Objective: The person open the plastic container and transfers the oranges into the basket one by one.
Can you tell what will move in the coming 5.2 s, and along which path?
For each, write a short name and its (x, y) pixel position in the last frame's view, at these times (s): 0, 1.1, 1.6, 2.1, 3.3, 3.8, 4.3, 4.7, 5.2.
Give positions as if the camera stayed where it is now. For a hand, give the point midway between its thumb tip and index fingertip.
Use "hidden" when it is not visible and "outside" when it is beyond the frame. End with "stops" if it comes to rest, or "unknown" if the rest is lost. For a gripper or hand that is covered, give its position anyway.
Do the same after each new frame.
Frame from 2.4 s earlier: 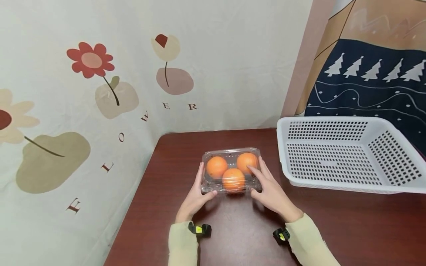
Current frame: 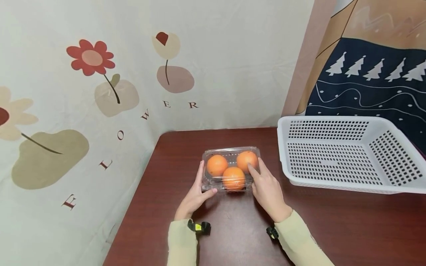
right hand: (246, 174) (247, 173) (247, 173) (247, 172) (248, 168) (251, 165) (250, 161) stops

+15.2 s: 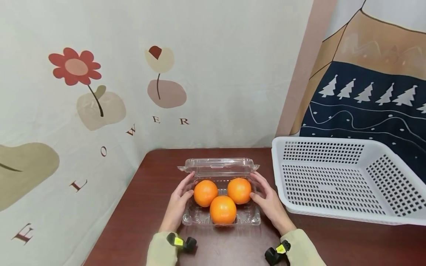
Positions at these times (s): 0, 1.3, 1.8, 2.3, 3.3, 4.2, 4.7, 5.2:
clear plastic clamshell container: (222, 191) (222, 187) (222, 186) (222, 184) (222, 186) (222, 183) stops

